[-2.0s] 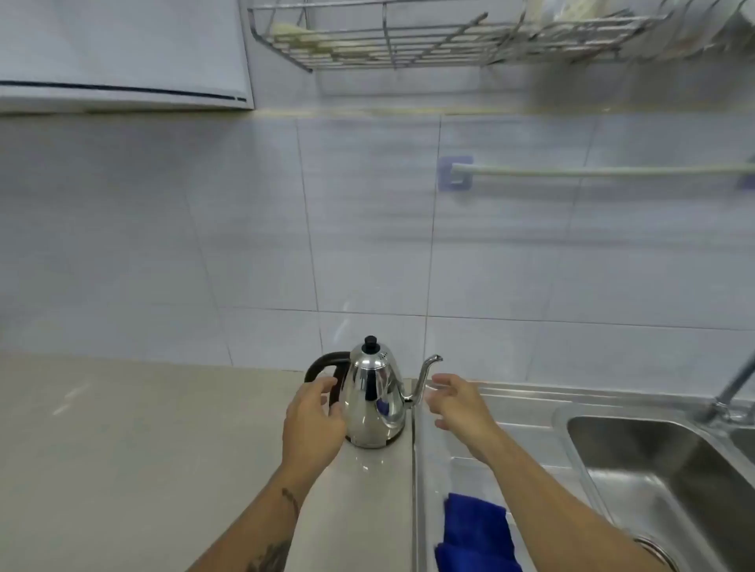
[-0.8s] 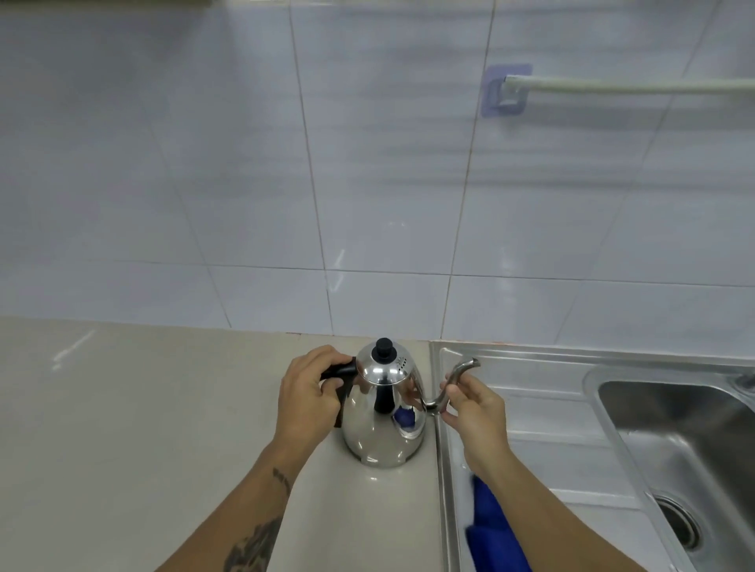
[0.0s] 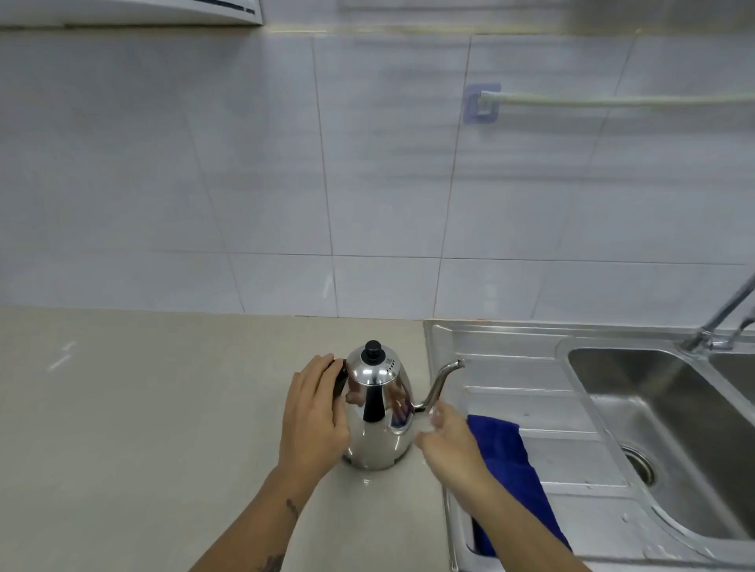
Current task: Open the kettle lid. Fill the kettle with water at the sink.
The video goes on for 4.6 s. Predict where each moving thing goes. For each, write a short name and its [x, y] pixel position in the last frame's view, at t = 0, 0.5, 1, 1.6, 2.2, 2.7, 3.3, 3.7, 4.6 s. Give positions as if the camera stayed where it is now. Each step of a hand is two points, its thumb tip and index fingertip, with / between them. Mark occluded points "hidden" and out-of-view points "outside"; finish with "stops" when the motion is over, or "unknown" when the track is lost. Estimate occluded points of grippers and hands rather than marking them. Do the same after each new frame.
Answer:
stainless steel gooseneck kettle: [376, 416] [367, 422] [367, 416] [367, 415] [367, 415] [366, 413] [414, 419] [551, 460] outside
steel kettle lid with black knob: [373, 361] [366, 365] [370, 344] [369, 518] [367, 537] [375, 532] [375, 532] hidden hidden
left hand: [337, 398]/[338, 364] [352, 417]/[339, 363] [338, 409]/[340, 364] [323, 406]/[338, 362] [322, 406]/[338, 362] [320, 393]/[339, 361] [366, 363]/[395, 350] [483, 382]/[529, 368] outside
right hand: [421, 433]/[419, 399] [379, 371]/[357, 343] [391, 343]/[371, 344] [380, 538]/[361, 507] [379, 531]/[363, 493] [433, 394]/[446, 370] [499, 379]/[495, 368] [649, 414]/[672, 397] outside

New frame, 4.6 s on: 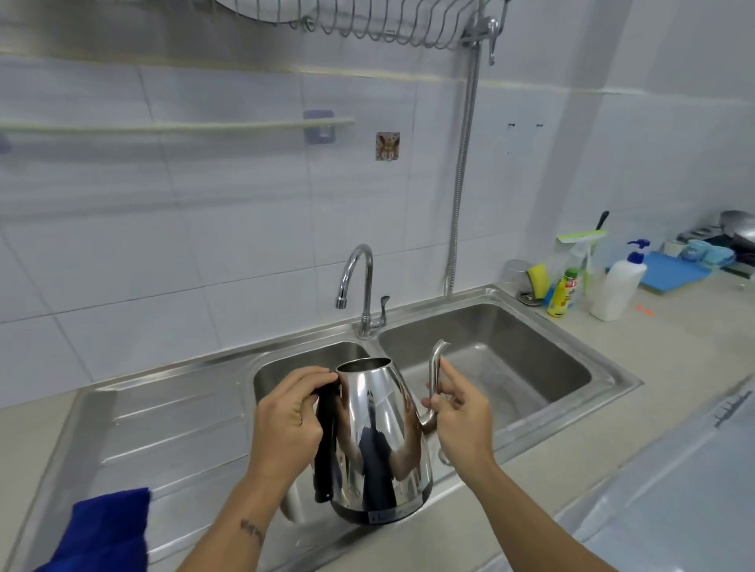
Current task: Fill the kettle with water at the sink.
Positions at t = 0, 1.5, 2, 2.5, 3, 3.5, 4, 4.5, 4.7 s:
stainless steel gooseneck kettle: [376, 442] [338, 375] [350, 376] [354, 383] [354, 386] [355, 375] [357, 373] [350, 371] [351, 366]
left hand: [307, 396]/[337, 377] [287, 360]/[309, 340] [302, 359]/[322, 342] [305, 361]/[325, 343] [303, 367]/[325, 346] [307, 353]/[332, 330] [310, 352]/[333, 330] [302, 350]/[322, 329] [301, 349]/[322, 329]
right hand: [434, 403]/[440, 360] [394, 324]/[377, 317] [402, 359]/[386, 351] [392, 359]/[379, 351] [390, 355]/[381, 351] [389, 344]/[380, 340] [392, 343]/[381, 337] [392, 344]/[378, 334] [409, 333]/[395, 318]

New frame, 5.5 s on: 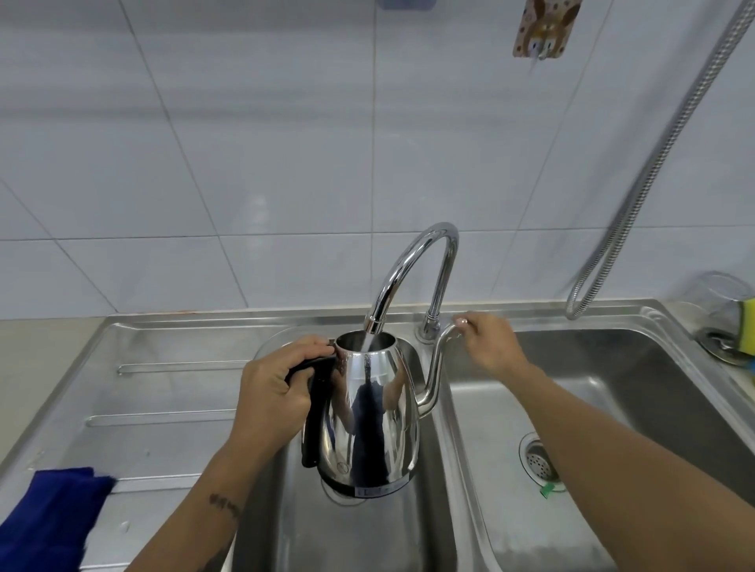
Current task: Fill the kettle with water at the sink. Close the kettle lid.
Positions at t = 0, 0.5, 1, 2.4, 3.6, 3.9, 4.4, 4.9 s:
stainless steel gooseneck kettle: [367, 418] [368, 424] [355, 486] outside outside outside outside outside
left hand: [302, 371]/[332, 352] [301, 379]/[333, 358] [274, 431]/[312, 427] outside outside outside outside outside
right hand: [461, 323]/[452, 328] [470, 318]/[459, 318] [444, 435]/[428, 413] outside outside outside outside outside

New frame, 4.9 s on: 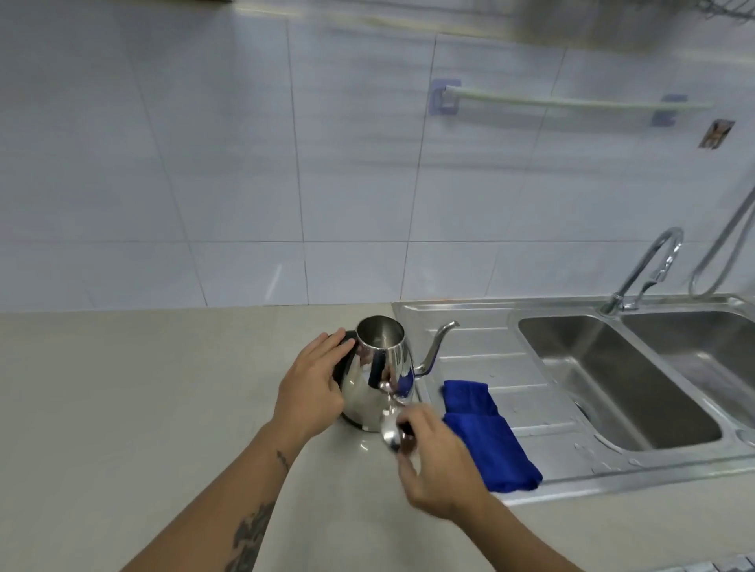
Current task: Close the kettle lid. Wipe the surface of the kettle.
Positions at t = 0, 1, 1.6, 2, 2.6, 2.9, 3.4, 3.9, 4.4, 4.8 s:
stainless steel gooseneck kettle: [376, 377] [373, 380] [372, 373] [378, 375] [385, 378] [383, 380] [369, 380] [359, 377] [372, 381] [377, 382]
steel kettle lid with black knob: [396, 430] [376, 327] [376, 323] [382, 328] [382, 328] [382, 328] [380, 328] [375, 322] [377, 332] [380, 332]
blue cloth: [490, 439] [490, 439] [490, 439] [490, 439] [475, 427] [451, 388] [395, 358] [391, 341] [400, 330] [400, 361]
left hand: [323, 376]/[351, 335] [339, 355]/[351, 338] [336, 349]/[352, 334] [341, 357]/[356, 337] [344, 368]/[374, 325] [345, 362]/[376, 328] [345, 373]/[374, 329] [343, 376]/[370, 327] [327, 370]/[368, 327] [368, 392]/[371, 326]
right hand: [395, 450]/[393, 427] [380, 340]/[362, 320] [381, 344]/[367, 309] [435, 414]/[418, 364] [471, 455]/[464, 412] [456, 392]/[451, 358] [388, 386]/[412, 335] [370, 388]/[392, 336] [395, 357]/[401, 314] [402, 364]/[397, 316]

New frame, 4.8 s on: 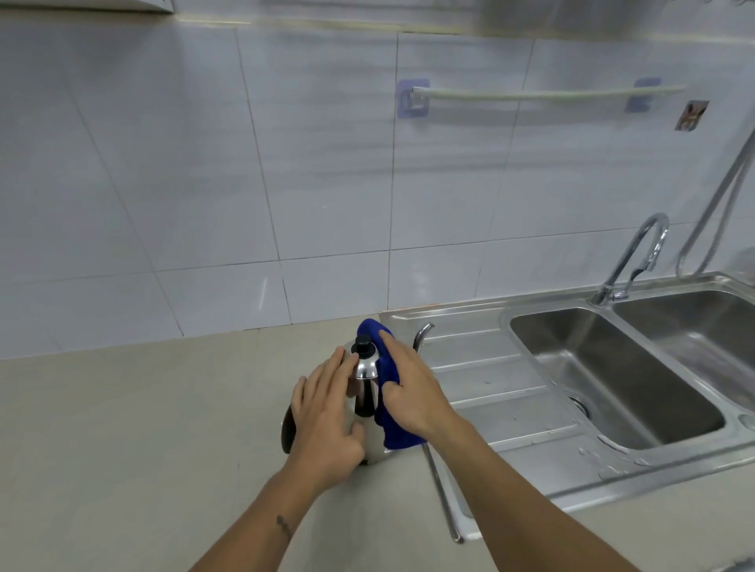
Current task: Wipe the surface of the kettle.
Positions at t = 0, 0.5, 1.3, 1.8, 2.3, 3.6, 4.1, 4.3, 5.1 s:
stainless steel gooseneck kettle: [365, 413] [364, 418] [366, 423] [366, 423] [362, 420] [352, 402] [354, 406] [356, 403] [391, 394]
steel kettle lid with black knob: [365, 355] [365, 359] [366, 363] [364, 363] [360, 362] [352, 348] [354, 350] [359, 349] [380, 342]
blue cloth: [388, 386] [400, 412] [399, 411] [410, 425] [394, 398] [387, 436] [395, 403] [387, 380] [463, 364]
left hand: [356, 424]/[353, 351] [361, 404]/[359, 355] [343, 406]/[369, 360] [343, 409]/[368, 362] [330, 405]/[362, 362] [354, 360]/[347, 343] [351, 364]/[351, 350] [356, 367]/[356, 354] [385, 353]/[388, 329]
right hand: [391, 388]/[382, 335] [399, 426]/[400, 362] [390, 437]/[403, 368] [401, 430]/[401, 370] [398, 415]/[392, 349] [392, 457]/[366, 403] [397, 417]/[380, 368] [395, 397]/[386, 336] [428, 388]/[404, 334]

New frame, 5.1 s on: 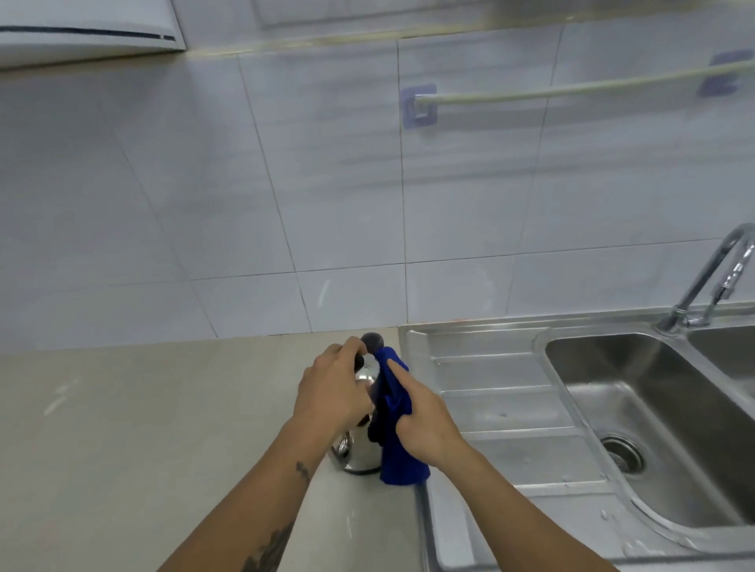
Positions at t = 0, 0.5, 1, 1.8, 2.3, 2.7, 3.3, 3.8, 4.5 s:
stainless steel gooseneck kettle: [362, 425] [375, 412] [361, 397] [364, 404] [370, 412] [376, 420] [360, 428] [353, 425] [331, 455]
steel kettle lid with black knob: [362, 367] [363, 360] [353, 348] [356, 353] [361, 361] [362, 370] [349, 375] [348, 371] [331, 389]
blue cloth: [396, 415] [403, 404] [395, 407] [390, 383] [393, 391] [410, 419] [386, 401] [403, 418] [389, 458]
left hand: [361, 380]/[367, 355] [368, 387]/[369, 353] [349, 378]/[361, 344] [352, 370]/[364, 345] [364, 375]/[372, 347] [357, 396]/[374, 358] [362, 395]/[358, 360] [353, 402]/[359, 362] [347, 403]/[344, 370]
right hand: [410, 421]/[393, 358] [412, 412]/[395, 354] [399, 421]/[393, 365] [395, 409]/[389, 351] [393, 411]/[390, 356] [413, 429]/[391, 385] [392, 401]/[377, 357] [415, 417]/[396, 379] [396, 458]/[414, 411]

